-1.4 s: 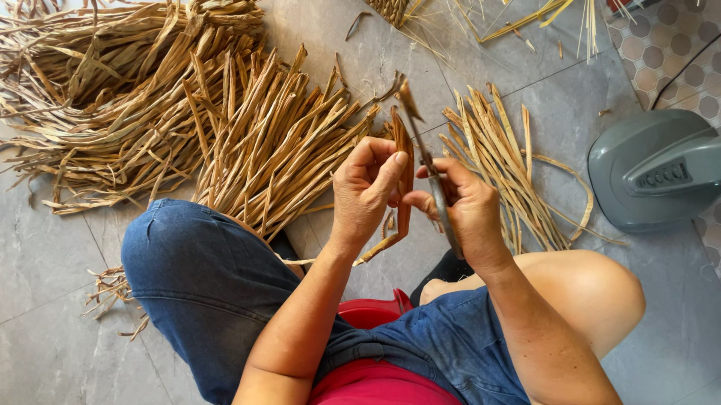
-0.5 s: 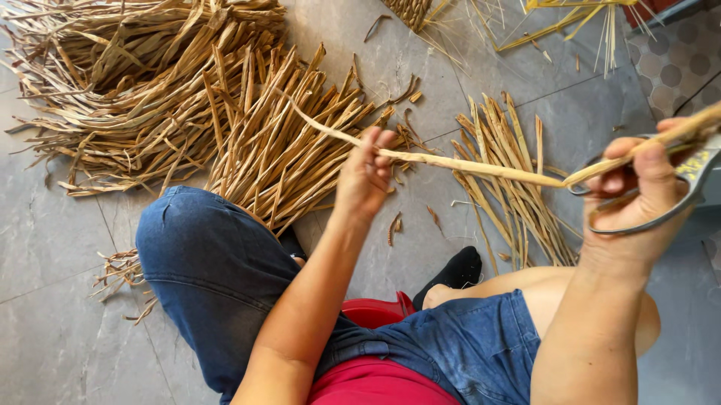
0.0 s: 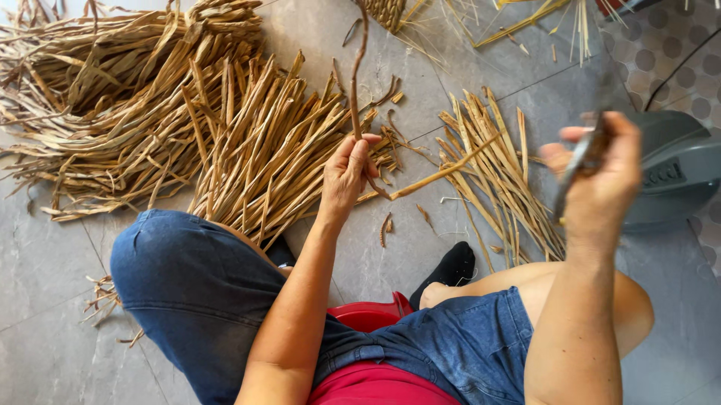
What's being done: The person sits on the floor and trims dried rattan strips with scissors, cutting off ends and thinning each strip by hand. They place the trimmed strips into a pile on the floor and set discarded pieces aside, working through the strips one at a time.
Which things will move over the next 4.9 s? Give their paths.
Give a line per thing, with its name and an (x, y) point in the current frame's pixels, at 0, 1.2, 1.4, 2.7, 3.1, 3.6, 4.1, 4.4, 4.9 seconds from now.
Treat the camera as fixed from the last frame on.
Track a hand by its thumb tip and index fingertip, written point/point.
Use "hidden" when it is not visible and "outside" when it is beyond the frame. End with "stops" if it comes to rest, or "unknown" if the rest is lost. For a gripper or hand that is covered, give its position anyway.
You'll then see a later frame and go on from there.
metal scissors: (593, 144) (448, 164) (475, 190) (617, 188) (566, 164) (571, 127) (511, 142) (466, 161) (450, 177)
dried rattan strip: (377, 188) (429, 193) (454, 206) (512, 199) hidden hidden hidden hidden hidden
dried rattan strip: hidden (331, 211) (331, 211) (339, 211) (336, 228) (473, 160) (453, 219) (442, 221) (441, 233)
left hand: (362, 141)/(378, 139) (440, 214)/(450, 204) (487, 263)/(497, 251) (351, 221)/(350, 200) (341, 216)/(338, 214) (436, 185)/(446, 185) (460, 188)/(456, 177) (421, 156)/(432, 153) (422, 157)/(431, 160)
right hand: (548, 152)/(593, 121) (437, 179)/(436, 175) (451, 190)/(456, 179) (598, 206)/(607, 187) (553, 190)/(569, 167) (521, 145)/(556, 122) (469, 172)/(498, 142) (438, 209)/(471, 155) (426, 219)/(457, 171)

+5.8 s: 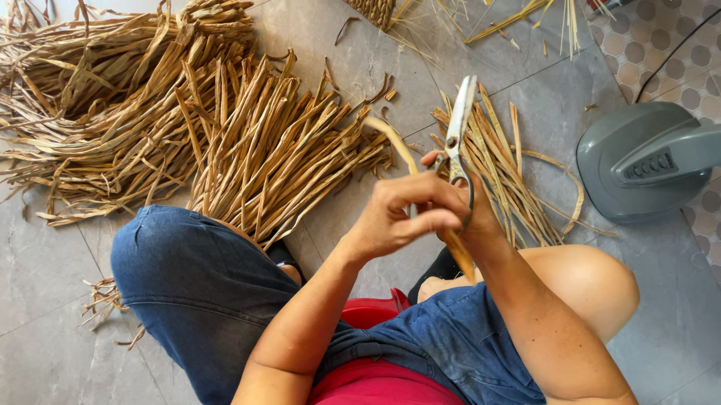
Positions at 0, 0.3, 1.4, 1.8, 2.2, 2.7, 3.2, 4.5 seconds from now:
metal scissors: (453, 149) (426, 179) (424, 149) (428, 149) (441, 175) (499, 123) (539, 147) (561, 83)
dried rattan strip: (422, 186) (380, 163) (353, 235) (352, 239) (417, 156) (459, 108) hidden hidden
left hand: (434, 185)/(437, 185) (362, 131)/(371, 124) (375, 146)/(384, 140) (366, 140)/(368, 137) (426, 170)/(437, 150) (436, 182)/(440, 161) (322, 175)/(316, 166) (422, 176)/(419, 155)
right hand: (454, 166)/(431, 158) (401, 214)/(407, 190) (409, 180)/(427, 145) (417, 168)/(420, 162) (430, 169)/(421, 166) (497, 138)/(504, 121) (532, 169)/(549, 150) (497, 111)/(521, 91)

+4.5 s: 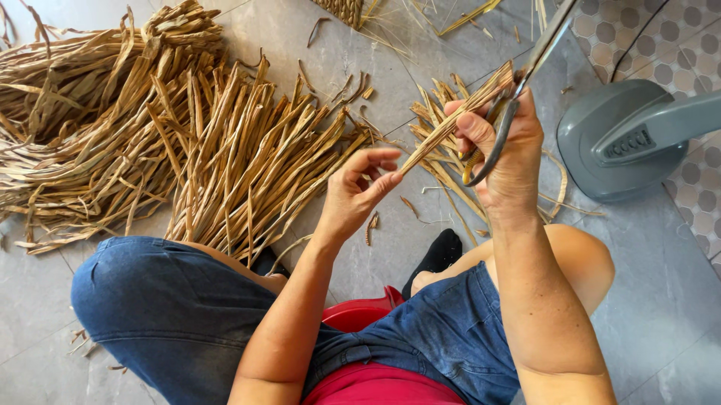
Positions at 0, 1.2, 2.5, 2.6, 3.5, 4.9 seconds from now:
metal scissors: (520, 84) (401, 145) (396, 147) (397, 146) (461, 129) (411, 198)
dried rattan strip: (411, 161) (377, 223) (372, 226) (372, 225) (417, 143) (301, 117)
left hand: (399, 180)/(395, 159) (372, 150)/(373, 132) (376, 150)/(376, 134) (378, 151)/(378, 136) (385, 148)/(400, 146) (299, 122)/(305, 112)
right hand: (462, 114)/(485, 94) (379, 191)/(407, 135) (377, 188)/(397, 157) (377, 184)/(395, 160) (427, 171)/(429, 147) (412, 231)/(411, 191)

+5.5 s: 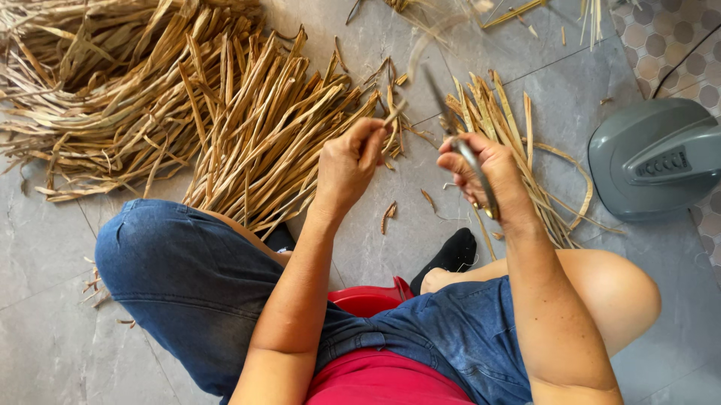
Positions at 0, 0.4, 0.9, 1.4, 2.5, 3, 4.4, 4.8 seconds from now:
metal scissors: (455, 137) (476, 148) (550, 141) (570, 137) (407, 152) (536, 100) (530, 89) (528, 85)
dried rattan strip: (389, 119) (462, 186) (512, 105) hidden hidden hidden hidden hidden
dried rattan strip: hidden hidden hidden hidden (406, 116) (427, 180) (443, 186) (453, 181)
left hand: (384, 132)/(387, 127) (505, 250)/(505, 239) (386, 173)/(387, 162) (337, 167)/(329, 165) (395, 60)/(409, 47) (435, 109)/(428, 100) (449, 112)/(439, 112) (455, 111)/(453, 111)
right hand: (440, 160)/(443, 155) (461, 168)/(459, 159) (553, 158)/(555, 141) (555, 167)/(577, 137) (394, 162)/(410, 138) (473, 111)/(513, 87) (462, 111)/(500, 81) (470, 104)/(501, 72)

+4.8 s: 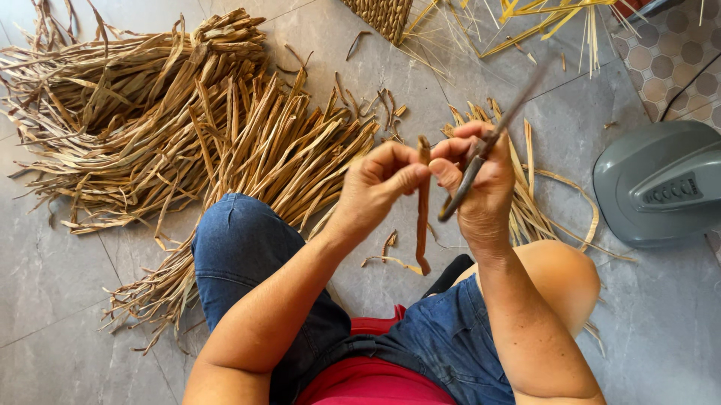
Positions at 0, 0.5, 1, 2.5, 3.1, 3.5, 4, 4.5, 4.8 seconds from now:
metal scissors: (483, 147) (403, 157) (403, 165) (379, 230) (447, 176) (460, 167) (428, 193) (497, 149) (566, 187)
dried rattan strip: (422, 231) (389, 224) (378, 231) (333, 162) (351, 113) (392, 159) (378, 175) (489, 149) (532, 219)
left hand: (422, 169)/(422, 166) (383, 139)/(385, 142) (380, 142)/(379, 146) (312, 99)/(326, 79) (346, 128)/(359, 120) (377, 170)/(381, 164) (392, 188)/(401, 169) (453, 271)/(470, 258) (385, 223)/(385, 216)
right hand: (433, 164)/(460, 135) (386, 214)/(403, 168) (385, 206)/(398, 171) (363, 256)/(366, 251) (428, 202)/(435, 173) (438, 186)/(444, 167) (426, 189)/(415, 195) (478, 165)/(483, 146) (543, 199)/(564, 176)

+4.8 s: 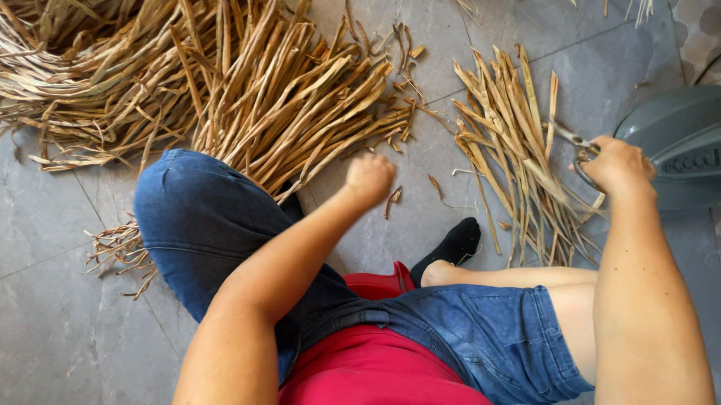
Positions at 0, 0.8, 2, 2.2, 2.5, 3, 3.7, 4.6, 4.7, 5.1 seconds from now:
metal scissors: (586, 147) (548, 93) (424, 105) (435, 110) (430, 107) (426, 107) (443, 99) (396, 197) (392, 200) (438, 178)
dried rattan strip: hidden (372, 112) (410, 168) (399, 162) (401, 163) (399, 168) (399, 153) (320, 73) (318, 93) (307, 40)
left hand: (389, 176)/(389, 169) (374, 115)/(371, 109) (403, 86)/(408, 69) (393, 82)/(396, 75) (385, 74)/(388, 65) (396, 81)/(393, 78) (400, 82)/(397, 72) (322, 38)/(340, 15) (294, 34)/(306, 4) (313, 48)/(321, 12)
right hand: (560, 159)/(585, 136) (524, 127)/(552, 86) (404, 145)/(416, 101) (405, 148)/(423, 95) (403, 154)/(426, 89) (395, 156)/(427, 102) (434, 118)/(421, 114) (382, 218)/(374, 194) (384, 226)/(375, 206) (422, 206)/(413, 165)

